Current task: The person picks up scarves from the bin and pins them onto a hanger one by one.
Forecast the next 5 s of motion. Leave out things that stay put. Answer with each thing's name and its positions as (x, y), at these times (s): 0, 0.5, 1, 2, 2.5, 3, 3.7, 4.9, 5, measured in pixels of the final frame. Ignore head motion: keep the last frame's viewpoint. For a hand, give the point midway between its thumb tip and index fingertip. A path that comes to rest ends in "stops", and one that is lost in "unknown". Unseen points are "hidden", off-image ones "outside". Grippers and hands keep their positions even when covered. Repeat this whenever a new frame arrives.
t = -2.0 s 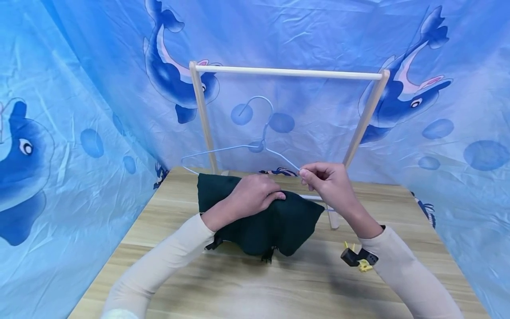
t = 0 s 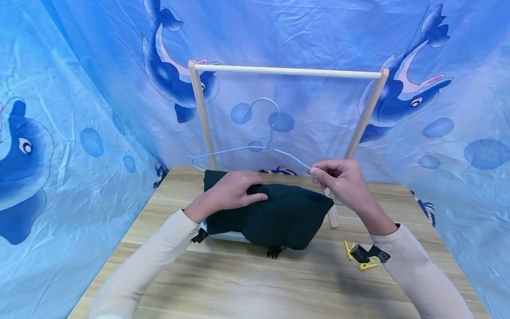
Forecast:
light blue wire hanger: (270, 148) (268, 147) (269, 148) (267, 147) (265, 150) (269, 142) (265, 144) (259, 144) (261, 143)
left hand: (263, 193) (277, 199) (275, 189) (281, 200) (281, 186) (286, 195) (283, 195) (289, 200) (289, 202)
right hand: (309, 171) (306, 171) (306, 173) (305, 171) (304, 176) (303, 169) (303, 168) stops

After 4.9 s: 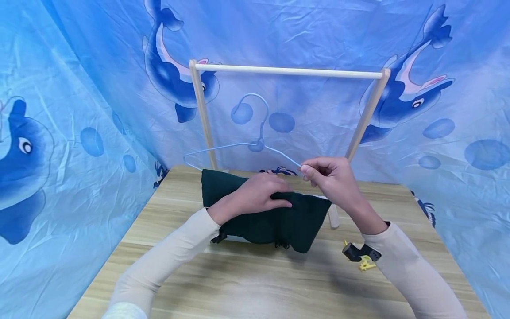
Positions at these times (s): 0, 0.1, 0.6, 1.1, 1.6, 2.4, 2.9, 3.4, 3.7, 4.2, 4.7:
light blue wire hanger: (260, 144) (262, 143) (269, 143) (276, 139) (281, 139) (277, 147) (278, 146) (276, 147) stops
dark green scarf: (264, 211) (265, 211) (270, 209) (275, 207) (279, 204) (277, 210) stops
left hand: (290, 201) (290, 203) (273, 193) (250, 185) (234, 174) (231, 175) (234, 184) (235, 187) (228, 174) (228, 158) (225, 162)
right hand: (299, 169) (300, 169) (306, 167) (312, 164) (316, 164) (314, 171) (315, 169) (313, 167) (313, 168) (312, 169) (316, 170)

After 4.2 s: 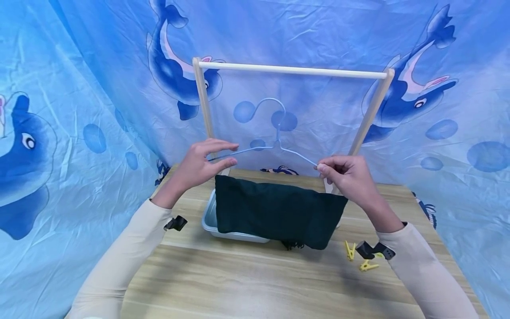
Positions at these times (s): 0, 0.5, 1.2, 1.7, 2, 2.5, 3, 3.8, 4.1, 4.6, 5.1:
light blue wire hanger: (277, 147) (280, 148) (283, 142) (283, 143) (279, 141) (279, 140) (276, 136) stops
yellow clothespin: (367, 266) (367, 266) (367, 266) (367, 266) (367, 266) (367, 266) (367, 266) (367, 266) (367, 262) (366, 236) (352, 209)
left hand: (231, 156) (228, 159) (221, 156) (221, 155) (219, 154) stops
right hand: (315, 168) (319, 168) (322, 163) (335, 166) (362, 179) (375, 219) (371, 247) (363, 264) (366, 266) (366, 239) (357, 215)

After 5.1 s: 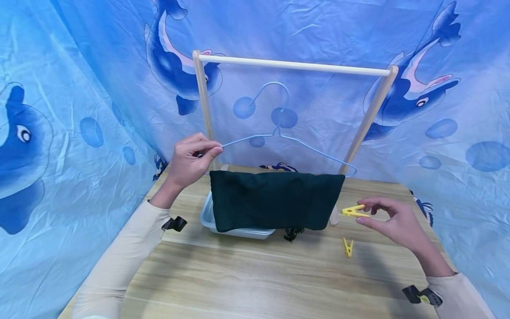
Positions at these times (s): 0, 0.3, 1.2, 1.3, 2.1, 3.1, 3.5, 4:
yellow clothespin: (355, 211) (339, 198) (274, 166) (265, 167) (236, 165) (233, 165) (233, 161) (228, 165)
right hand: (356, 214) (342, 199) (273, 166) (262, 166) (230, 159) (223, 160) (235, 159) (283, 175)

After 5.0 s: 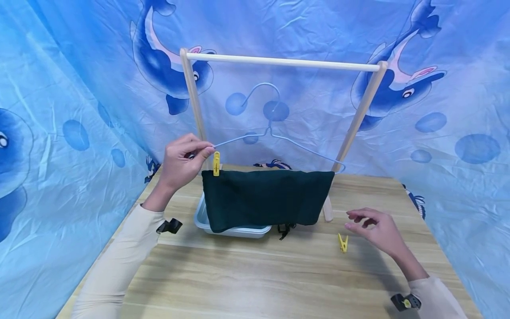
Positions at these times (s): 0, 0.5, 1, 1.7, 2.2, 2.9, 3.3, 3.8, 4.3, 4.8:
light blue wire hanger: (269, 135) (274, 134) (276, 129) (273, 133) (275, 134) (275, 133) (277, 134) (278, 134) (278, 134) (283, 140)
dark green scarf: (265, 198) (272, 197) (276, 191) (273, 196) (275, 198) (274, 196) (275, 197) (276, 197) stops
yellow clothespin: (217, 164) (222, 163) (226, 158) (223, 163) (224, 164) (224, 163) (225, 163) (227, 163) stops
yellow clothespin: (343, 244) (343, 244) (348, 236) (350, 237) (358, 221) (365, 191) (359, 179) (347, 170) (331, 171) (326, 179)
left hand: (208, 150) (214, 149) (218, 144) (214, 149) (215, 149) (215, 148) (216, 149) stops
right hand: (344, 221) (343, 230) (339, 232) (341, 234) (352, 218) (367, 196) (364, 185) (351, 174) (332, 171) (325, 178)

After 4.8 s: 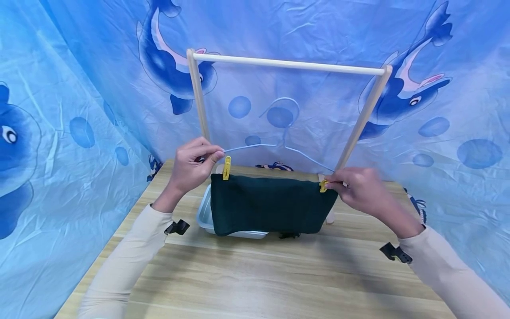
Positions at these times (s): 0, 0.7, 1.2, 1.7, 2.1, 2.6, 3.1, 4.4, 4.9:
light blue wire hanger: (281, 145) (282, 146) (281, 143) (283, 144) (284, 145) (287, 146) (289, 143) (333, 127) (345, 111)
dark green scarf: (273, 206) (273, 206) (274, 205) (276, 205) (277, 206) (279, 206) (283, 206) (319, 199) (334, 188)
yellow clothespin: (227, 168) (227, 169) (227, 168) (229, 168) (230, 168) (231, 169) (234, 168) (270, 149) (285, 135)
yellow clothespin: (324, 186) (327, 183) (327, 181) (329, 182) (329, 183) (331, 185) (335, 186) (379, 184) (393, 171)
left hand: (218, 154) (220, 155) (220, 154) (221, 154) (223, 155) (226, 156) (229, 155) (203, 131) (202, 131)
right hand: (323, 184) (324, 185) (338, 178) (329, 161) (313, 158) (315, 162) (319, 159) (367, 150) (380, 131)

